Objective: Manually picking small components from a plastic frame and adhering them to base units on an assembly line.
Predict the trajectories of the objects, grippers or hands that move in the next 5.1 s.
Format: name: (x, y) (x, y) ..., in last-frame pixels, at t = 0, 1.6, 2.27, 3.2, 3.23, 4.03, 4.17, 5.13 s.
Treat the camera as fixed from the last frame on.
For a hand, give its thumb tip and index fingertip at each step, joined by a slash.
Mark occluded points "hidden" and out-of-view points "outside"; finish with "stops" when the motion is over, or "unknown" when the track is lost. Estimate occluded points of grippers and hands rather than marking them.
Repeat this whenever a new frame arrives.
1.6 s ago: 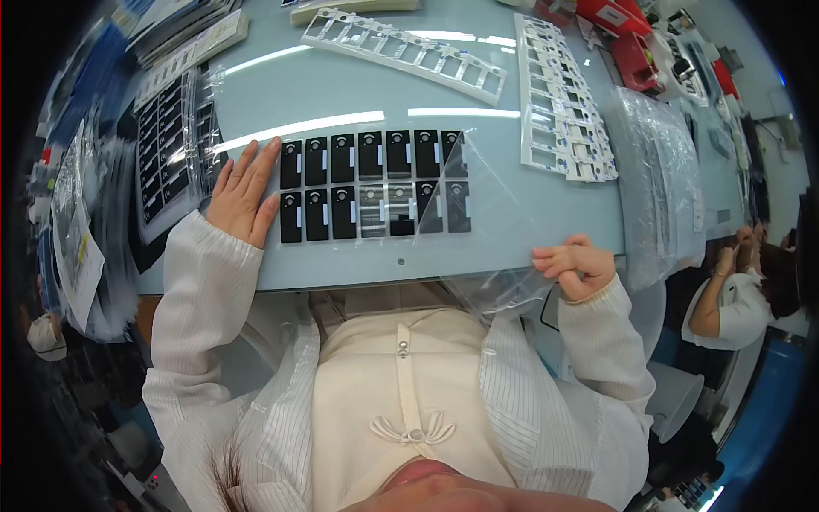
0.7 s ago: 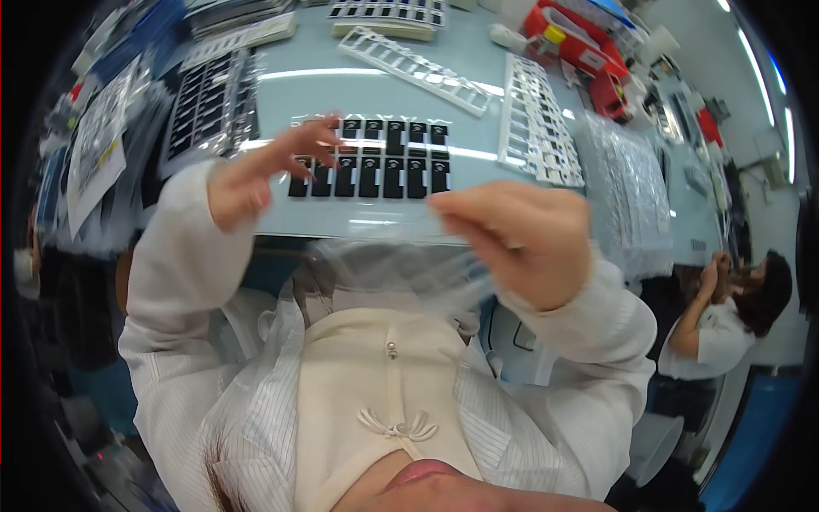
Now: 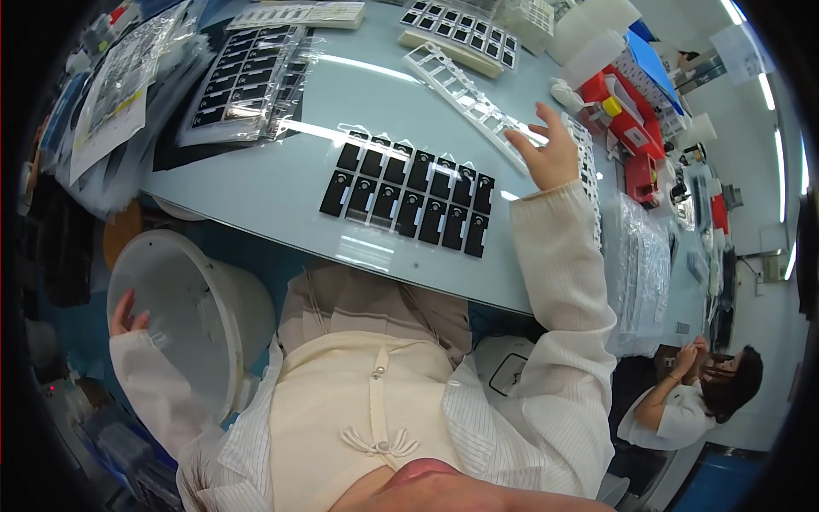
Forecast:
white ladder-shaped sticker backing strip: (471, 102) (396, 257) (421, 271) (420, 267) (421, 267) (415, 266) (416, 260) (469, 271)
white and blue adhesive frame: hidden (420, 255) (438, 287) (442, 275) (443, 274) (463, 288) (501, 289) (473, 241)
left hand: (142, 316)/(127, 296) (371, 256)/(378, 232) (399, 268)/(410, 251) (404, 270)/(406, 258) (405, 268)/(407, 256) (410, 248)/(384, 245) (410, 248)/(385, 245) (417, 302)/(430, 283)
right hand: (505, 131)/(537, 102) (430, 283)/(425, 238) (435, 291)/(424, 293) (458, 277)/(460, 258) (459, 276)/(462, 258) (488, 304)/(490, 287) (516, 292)/(523, 273) (485, 229)/(482, 224)

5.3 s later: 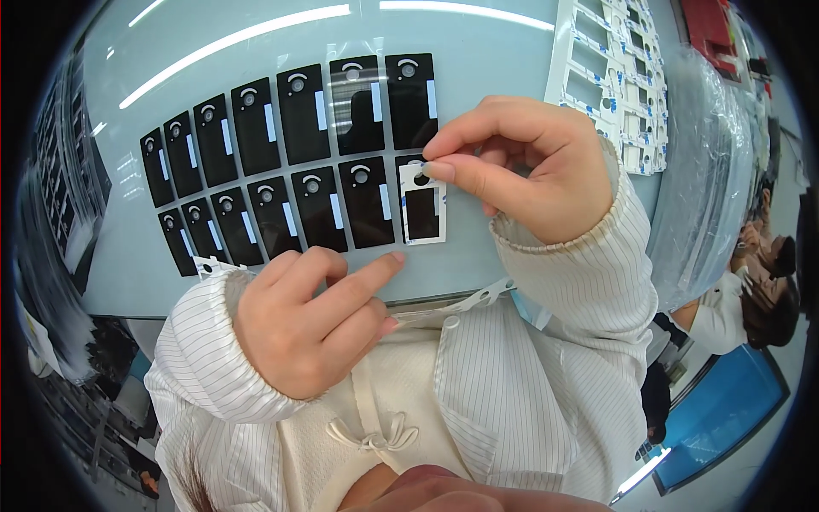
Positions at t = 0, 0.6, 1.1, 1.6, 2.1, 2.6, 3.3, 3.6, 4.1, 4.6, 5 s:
white ladder-shaped sticker backing strip: (416, 311) (414, 314) (416, 313) (419, 317) (418, 313) (417, 313) (419, 313) (418, 321) (342, 328) (329, 374) (321, 369)
left hand: (360, 322)/(357, 308) (358, 325)/(354, 313) (359, 325)/(353, 314) (376, 324)/(347, 314) (378, 318)/(357, 298) (379, 319)/(362, 294) (391, 322)/(362, 307) (386, 328)/(361, 313) (312, 336)/(294, 322) (320, 374)/(298, 351) (307, 357)/(288, 340)

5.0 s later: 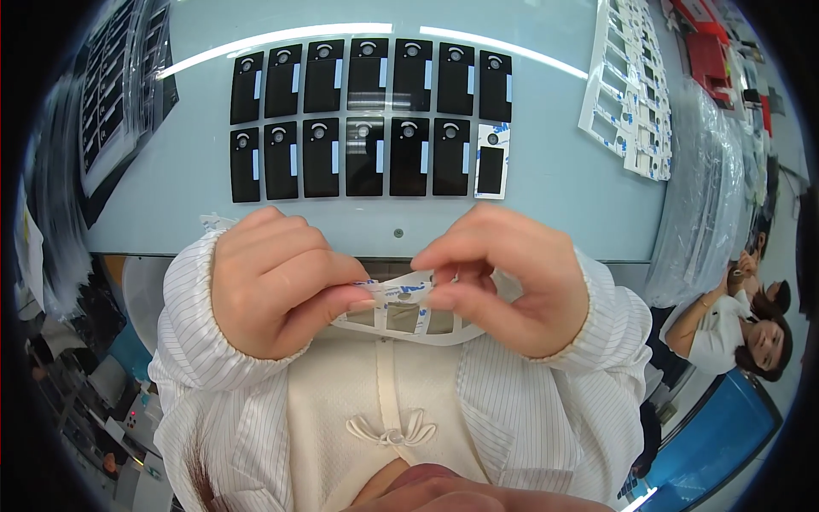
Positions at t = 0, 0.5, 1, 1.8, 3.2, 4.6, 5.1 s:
white ladder-shaped sticker backing strip: (377, 311) (371, 289) (389, 280) (427, 280) (431, 284) (435, 281) (403, 281)
white and blue adhesive frame: (404, 308) (422, 307) (523, 173) (454, 162) stops
left hand: (358, 303)/(344, 279) (327, 250)/(318, 226) (350, 258)/(336, 255) (388, 282)/(371, 261) (398, 284)/(376, 265) (405, 280)/(380, 262) (365, 282)/(350, 256)
right hand: (441, 283)/(429, 256) (453, 308)/(446, 293) (547, 186)/(548, 167) (472, 132)/(469, 124) (472, 134)/(469, 126) (472, 131)/(473, 112) (495, 214)/(481, 164)

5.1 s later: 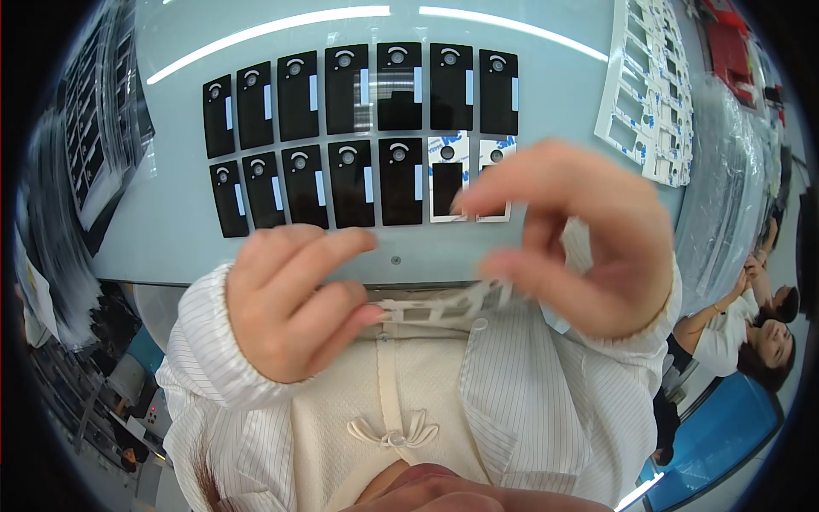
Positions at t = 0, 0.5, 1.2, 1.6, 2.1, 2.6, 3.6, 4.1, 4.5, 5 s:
white ladder-shaped sticker backing strip: (399, 310) (351, 344) (360, 349) (354, 334) (344, 316) (371, 310) (400, 303) stops
white and blue adhesive frame: hidden (381, 359) (381, 355) (370, 334) (373, 345) (596, 297) (405, 189) stops
white and blue adhesive frame: hidden hidden hidden hidden (338, 310) (367, 306) hidden hidden hidden hidden
left hand: (362, 310)/(344, 290) (329, 327)/(303, 305) (332, 335)/(304, 321) (319, 319)/(301, 309) (300, 296)/(280, 271) (320, 289)/(293, 286) (358, 304)/(334, 288) (351, 306)/(330, 293) stops
right hand: (494, 253)/(477, 202) (414, 331)/(391, 334) (385, 338)/(358, 334) (411, 300)/(383, 285) (415, 320)/(391, 318) (574, 333)/(608, 309) (434, 157)/(426, 142) (432, 157)/(422, 140) stops

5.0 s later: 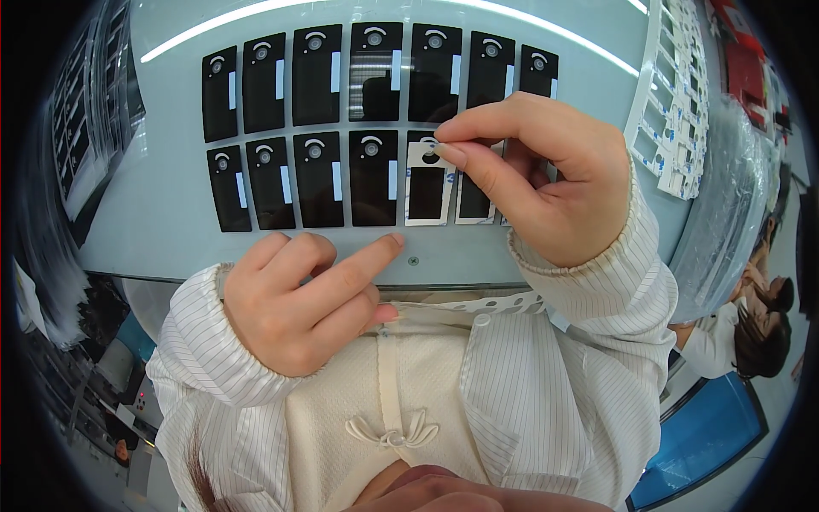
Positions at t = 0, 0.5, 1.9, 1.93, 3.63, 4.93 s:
white ladder-shaped sticker backing strip: (416, 306) (418, 307) (423, 301) (424, 301) (353, 342) (316, 288)
left hand: (364, 305)/(339, 293) (369, 307)/(337, 297) (396, 299)/(343, 298) (396, 299)/(343, 298) (327, 331)/(320, 320) (300, 267)/(271, 269)
right hand: (459, 148)/(449, 132) (461, 146)/(451, 130) (462, 136)/(457, 121) (461, 135)/(458, 121) (397, 346)/(378, 340) (427, 380)/(391, 386)

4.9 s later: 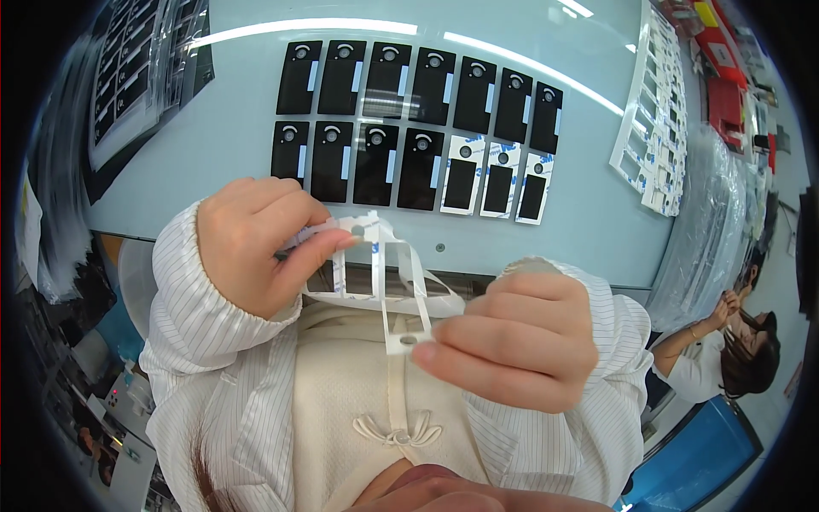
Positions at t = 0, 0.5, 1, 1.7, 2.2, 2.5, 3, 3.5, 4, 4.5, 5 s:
white ladder-shaped sticker backing strip: (352, 262) (400, 294) stops
white and blue adhesive frame: (404, 310) (428, 184) (426, 175) (423, 176) stops
left hand: (339, 242)/(312, 239) (359, 296)/(348, 279) (355, 293)/(338, 272) (358, 292)/(336, 273) (358, 291)/(333, 273) (358, 293)/(334, 276) (360, 293)/(332, 275) (363, 290)/(331, 278) (380, 282)/(337, 276) stops
right hand: (454, 343)/(429, 337) (456, 155)/(454, 141) (457, 150)/(451, 136) (451, 151)/(446, 137) (453, 151)/(446, 137) (449, 152)/(446, 137) (449, 148)/(447, 136) (448, 146)/(447, 134) (447, 146)/(445, 134) (446, 149)/(443, 135) (452, 146)/(443, 132)

